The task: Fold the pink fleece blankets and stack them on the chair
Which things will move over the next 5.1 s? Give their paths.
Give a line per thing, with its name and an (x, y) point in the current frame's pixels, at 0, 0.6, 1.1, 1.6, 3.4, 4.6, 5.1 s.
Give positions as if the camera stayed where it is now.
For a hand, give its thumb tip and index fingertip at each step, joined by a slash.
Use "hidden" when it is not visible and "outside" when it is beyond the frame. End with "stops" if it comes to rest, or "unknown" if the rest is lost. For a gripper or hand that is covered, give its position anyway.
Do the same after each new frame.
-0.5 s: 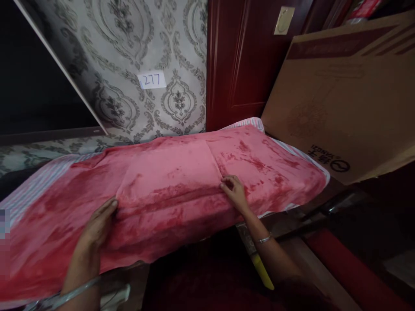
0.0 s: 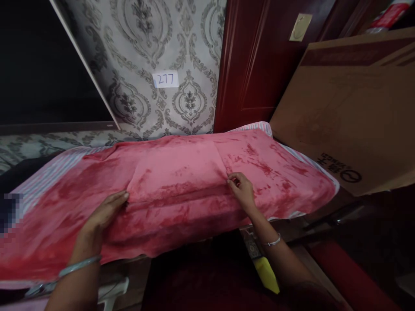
right hand: (229, 180)/(228, 181) (226, 184)/(225, 175) (229, 182)/(229, 179) (228, 181)/(231, 186) (212, 150)/(214, 144) (211, 152)/(210, 147) (229, 181)/(228, 173)

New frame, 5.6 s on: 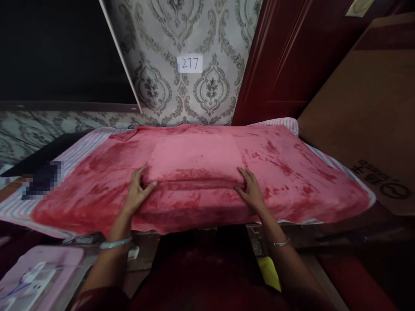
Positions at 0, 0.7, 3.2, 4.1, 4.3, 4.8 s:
small folded pink fleece blanket: (196, 161) (195, 159) (196, 177) (200, 179) stops
left hand: (155, 181)/(148, 168) (146, 174)/(151, 160) unknown
right hand: (235, 186)/(237, 169) (244, 173)/(237, 160) (258, 204)/(257, 207) (252, 211)/(253, 208) (253, 210)/(259, 208) (258, 205)/(263, 206)

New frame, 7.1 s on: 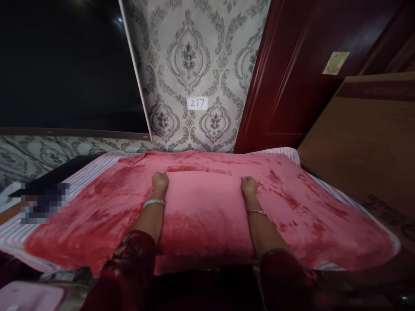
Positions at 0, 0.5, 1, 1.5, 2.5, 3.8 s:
left hand: (166, 173)/(163, 176) (169, 173)/(164, 173) (205, 224)/(214, 216) (208, 240)/(222, 224) (194, 246)/(204, 229) (183, 236)/(184, 220)

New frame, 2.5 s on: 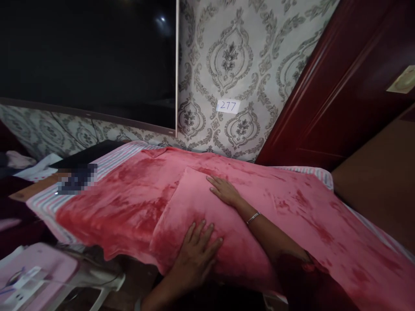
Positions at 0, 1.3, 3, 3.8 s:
small folded pink fleece blanket: (214, 223) (214, 223) (218, 212) (223, 199)
left hand: (208, 255)/(223, 240) (198, 241)/(202, 225) (186, 186)/(182, 179) (195, 162)/(191, 160)
right hand: (210, 188)/(206, 178) (189, 184)/(185, 176) (271, 203)/(268, 195) (271, 185)/(270, 183)

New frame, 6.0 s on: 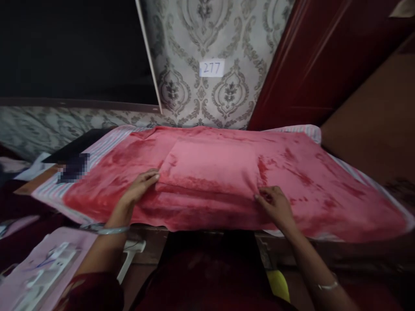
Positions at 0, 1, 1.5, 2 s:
right hand: (255, 193)/(256, 193) (264, 192)/(265, 183) (259, 189)/(263, 189) (257, 192)/(259, 190)

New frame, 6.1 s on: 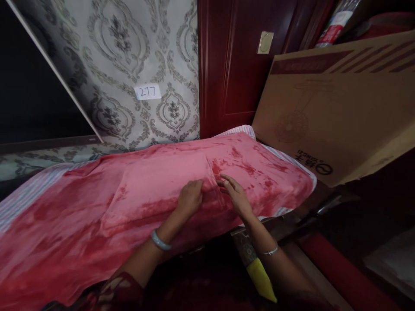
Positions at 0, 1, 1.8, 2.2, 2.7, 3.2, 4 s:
left hand: (198, 191)/(204, 187) (191, 183)/(189, 180) (197, 186)/(195, 179) (200, 191)/(202, 182) (215, 215)/(227, 207) (144, 201)/(140, 189) (169, 210)/(169, 194)
right hand: (223, 180)/(218, 176) (208, 175)/(206, 175) (208, 178)/(208, 179) (216, 183)/(210, 178) (225, 185)/(215, 181) (196, 191)/(195, 180) (189, 190)/(183, 183)

